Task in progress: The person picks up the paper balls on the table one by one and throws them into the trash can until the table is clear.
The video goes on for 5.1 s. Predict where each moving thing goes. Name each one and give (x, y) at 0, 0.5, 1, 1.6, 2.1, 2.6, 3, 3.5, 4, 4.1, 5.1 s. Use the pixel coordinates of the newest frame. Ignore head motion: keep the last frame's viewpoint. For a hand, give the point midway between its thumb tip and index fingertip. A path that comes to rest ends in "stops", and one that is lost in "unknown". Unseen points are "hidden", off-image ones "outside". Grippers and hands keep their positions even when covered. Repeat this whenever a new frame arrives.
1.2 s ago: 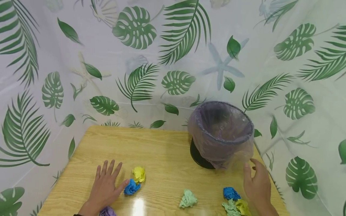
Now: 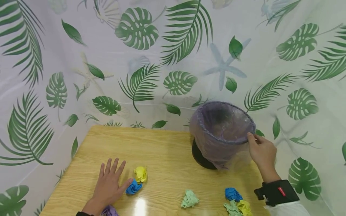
black trash can with purple liner: (223, 134) (219, 134) (210, 133) (195, 132) (185, 131) (179, 131) stops
right hand: (251, 131) (246, 130) (236, 128) (222, 126) (213, 123) (208, 121) (216, 124) (219, 142) (226, 165) (227, 167) (228, 185)

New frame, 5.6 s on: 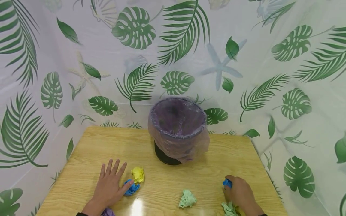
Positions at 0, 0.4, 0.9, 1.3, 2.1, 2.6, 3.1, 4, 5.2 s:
blue paper ball: (228, 184) (223, 160) (213, 133) (201, 121) (185, 122) hidden hidden hidden hidden
right hand: (226, 176) (221, 154) (213, 130) (202, 119) (187, 118) (193, 117) (208, 126) (221, 151) unknown

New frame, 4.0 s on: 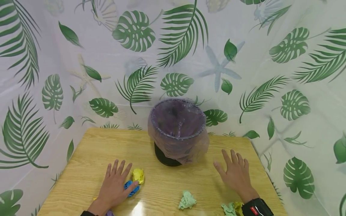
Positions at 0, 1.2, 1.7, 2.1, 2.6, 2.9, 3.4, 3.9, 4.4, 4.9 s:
yellow paper ball: (138, 176) (142, 178) (145, 174) (149, 158) (156, 135) (162, 126) (173, 121) hidden hidden hidden
left hand: (143, 167) (153, 171) (154, 168) (158, 153) (163, 133) (169, 125) (180, 120) (183, 120) (179, 123) (169, 127)

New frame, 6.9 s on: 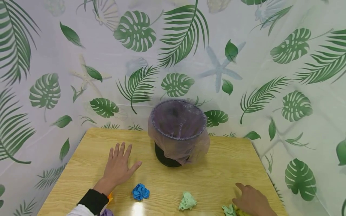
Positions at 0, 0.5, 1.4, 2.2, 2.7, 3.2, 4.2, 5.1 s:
yellow paper ball: (241, 212) (237, 206) (230, 171) (204, 130) (191, 116) (184, 120) hidden hidden
right hand: (233, 186) (235, 199) (228, 166) (206, 128) (194, 116) (188, 118) (202, 125) (218, 149)

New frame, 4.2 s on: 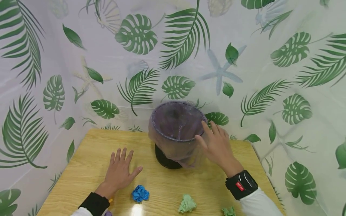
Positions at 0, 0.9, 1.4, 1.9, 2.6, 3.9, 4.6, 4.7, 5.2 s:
blue paper ball: (141, 194) (141, 194) (141, 194) (141, 194) (146, 184) (168, 124) (174, 136) stops
right hand: (203, 127) (219, 151) (220, 157) (219, 160) unknown

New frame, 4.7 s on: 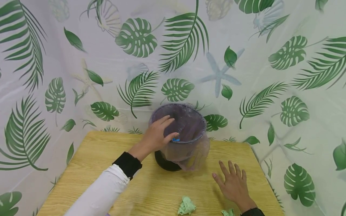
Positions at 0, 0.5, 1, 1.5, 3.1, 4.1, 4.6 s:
light green paper ball: (228, 213) (228, 213) (228, 213) (228, 213) hidden (207, 141) (192, 126)
left hand: (181, 126) (167, 127) (151, 139) (142, 151) unknown

